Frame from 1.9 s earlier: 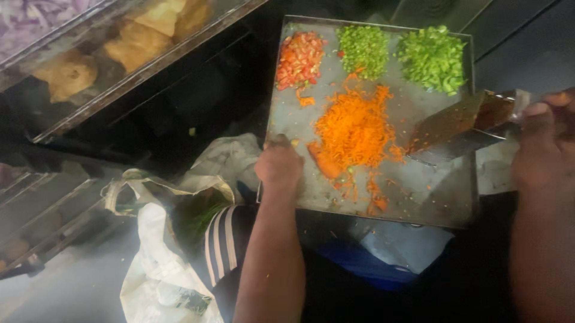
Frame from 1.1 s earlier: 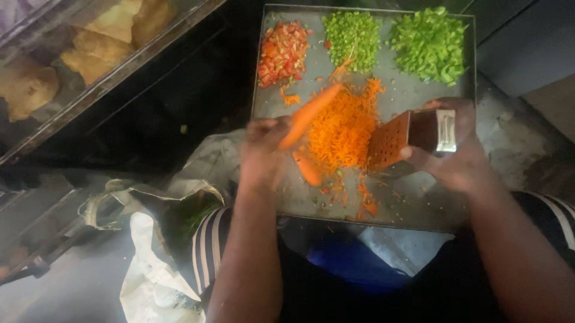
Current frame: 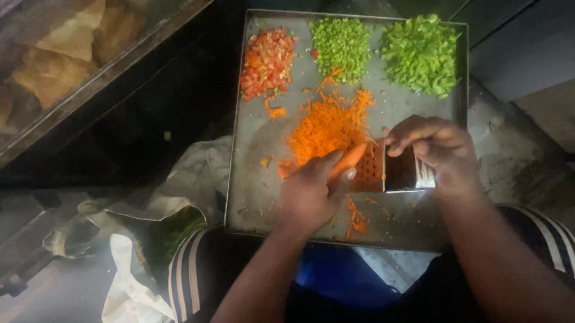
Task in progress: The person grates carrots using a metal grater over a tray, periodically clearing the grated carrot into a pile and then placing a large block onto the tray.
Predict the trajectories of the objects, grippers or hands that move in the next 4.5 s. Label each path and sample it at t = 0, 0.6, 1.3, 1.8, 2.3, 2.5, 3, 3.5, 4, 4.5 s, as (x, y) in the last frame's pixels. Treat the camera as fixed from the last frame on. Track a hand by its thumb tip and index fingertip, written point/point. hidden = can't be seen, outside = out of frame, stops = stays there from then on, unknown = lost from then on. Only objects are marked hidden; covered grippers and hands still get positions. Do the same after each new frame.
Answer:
metal box grater: (395, 167) (386, 169) (386, 169) (386, 169) (386, 169) (390, 176) (397, 159) (383, 158) (401, 163) (399, 160)
whole carrot: (346, 162) (367, 179) (384, 226) (325, 154) (353, 173) (370, 167) (362, 160) (337, 171) (356, 169) (362, 162)
left hand: (353, 174)/(342, 152) (352, 194)/(361, 170) (377, 212)/(376, 202) (334, 168)/(315, 153) (352, 178)/(346, 160) (359, 181)/(360, 160) (347, 181)/(348, 161) (346, 175)/(342, 166) (348, 186)/(345, 178) (350, 181)/(349, 169)
right hand: (419, 152)/(405, 149) (402, 175)/(409, 158) (422, 229)/(416, 229) (536, 105)/(537, 101) (461, 144)/(438, 121) (422, 157)/(401, 144) (415, 163)/(398, 138) (409, 159)/(388, 138) (411, 180)/(392, 145) (406, 155)/(385, 142)

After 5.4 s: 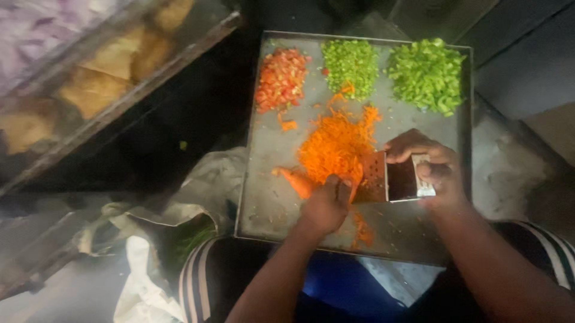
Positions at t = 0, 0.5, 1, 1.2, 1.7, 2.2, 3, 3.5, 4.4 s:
metal box grater: (395, 178) (401, 175) (400, 170) (402, 171) (407, 177) (401, 177) (398, 176) (383, 179) (396, 174)
whole carrot: (351, 187) (355, 186) (363, 174) (366, 172) (378, 181) (375, 178) (369, 173) (349, 182) (370, 166)
left hand: (353, 183)/(344, 187) (354, 186)/(345, 188) (356, 187)/(348, 186) (357, 182)/(348, 185) (364, 188)/(356, 186) (369, 197)/(367, 193) (362, 188)/(351, 182) (358, 187)/(350, 184) (361, 181)/(353, 176)
right hand: (421, 171)/(398, 160) (426, 174)/(403, 160) (418, 162)/(395, 150) (422, 165)/(399, 153) (429, 168)/(403, 158) (431, 172)/(404, 161) (419, 170)/(396, 157) (413, 182)/(391, 159) (419, 166)/(394, 148)

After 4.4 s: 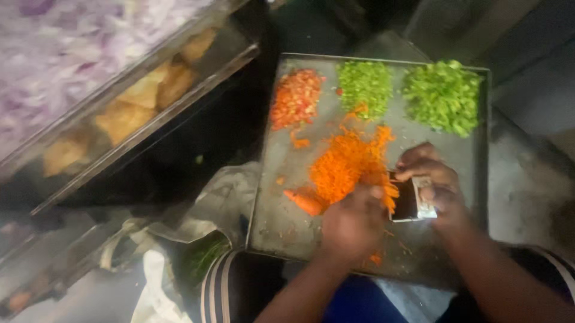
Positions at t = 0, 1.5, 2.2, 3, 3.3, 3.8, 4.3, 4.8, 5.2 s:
metal box grater: (404, 197) (404, 199) (399, 191) (400, 191) (402, 189) (402, 190) (404, 195) (406, 189) (397, 188)
whole carrot: (379, 187) (376, 185) (372, 184) (372, 193) (366, 201) (365, 189) (372, 195) (378, 189) (376, 189)
left hand: (371, 201)/(363, 195) (368, 195)/(362, 195) (371, 193)/(366, 194) (374, 193)/(368, 187) (363, 199)/(362, 196) (355, 187)/(355, 192) (368, 201)/(357, 202) (367, 191)/(360, 192) (356, 185)/(350, 186)
right hand: (428, 190)/(403, 171) (427, 195)/(401, 175) (428, 187)/(403, 174) (433, 184)/(406, 170) (431, 182)/(405, 168) (436, 188)/(409, 172) (437, 187)/(411, 170) (434, 177)/(408, 161) (428, 182)/(403, 168)

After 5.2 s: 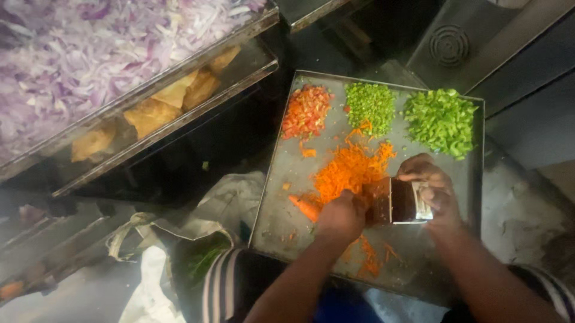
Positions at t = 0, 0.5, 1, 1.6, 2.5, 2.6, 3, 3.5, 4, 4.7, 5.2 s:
whole carrot: (378, 202) (376, 202) (373, 199) (372, 197) (375, 197) (375, 197) (374, 199) (374, 201) (367, 206) stops
left hand: (359, 198)/(353, 199) (368, 201)/(366, 205) (366, 198)/(359, 205) (365, 198)/(355, 205) (368, 196)/(360, 203) (365, 198)/(358, 205) (366, 204)/(356, 207) (371, 201)/(365, 209) (365, 212)/(358, 208) (372, 212)/(363, 214) (373, 199)/(360, 204)
right hand: (426, 196)/(404, 183) (409, 205)/(407, 183) (409, 218)/(406, 195) (408, 213)/(403, 193) (413, 209)/(406, 188) (415, 212)/(406, 190) stops

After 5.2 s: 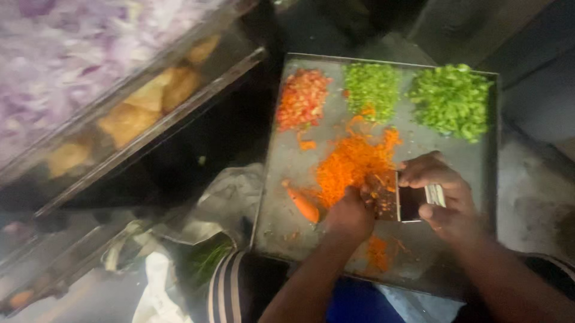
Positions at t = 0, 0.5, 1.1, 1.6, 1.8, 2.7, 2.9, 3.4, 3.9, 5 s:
whole carrot: (367, 193) (367, 190) (375, 188) (376, 193) (380, 197) (365, 201) (377, 201) (370, 196) (365, 194) (374, 188)
left hand: (374, 189)/(360, 193) (378, 195)/(362, 192) (373, 189)/(359, 187) (372, 187)/(358, 186) (373, 191)/(360, 192) (369, 196)/(359, 195) (378, 206)/(374, 198) (370, 191)/(364, 194) (373, 202)/(364, 191) (373, 205)/(370, 191)
right hand: (421, 212)/(411, 185) (420, 212)/(413, 186) (414, 206)/(407, 180) (417, 209)/(408, 183) (421, 214)/(410, 187) (418, 216)/(407, 187) (416, 213)/(407, 186) (421, 210)/(410, 183) (415, 209)/(405, 183) (414, 202)/(406, 177)

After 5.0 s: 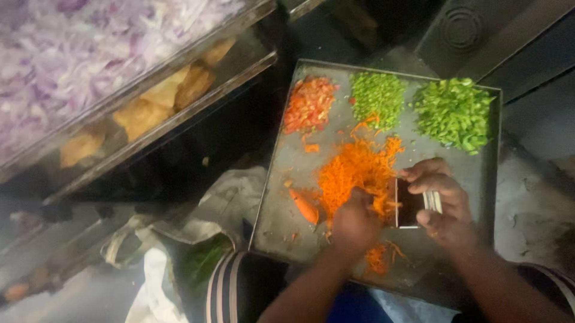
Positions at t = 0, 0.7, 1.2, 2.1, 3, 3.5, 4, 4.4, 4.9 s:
whole carrot: (377, 201) (377, 208) (378, 213) (377, 201) (368, 211) (378, 208) (375, 208) (368, 204) (382, 206)
left hand: (377, 217)/(373, 204) (376, 211)/(374, 201) (384, 218)/(359, 197) (381, 208)/(368, 203) (364, 203)/(365, 204) (373, 204)/(371, 210) (370, 197)/(366, 206) (362, 198)/(363, 204) (369, 194)/(368, 206)
right hand: (418, 215)/(410, 191) (422, 226)/(412, 199) (418, 225)/(414, 192) (418, 222)/(411, 193) (419, 226)/(412, 194) (415, 223)/(408, 194) (418, 224)/(412, 194) stops

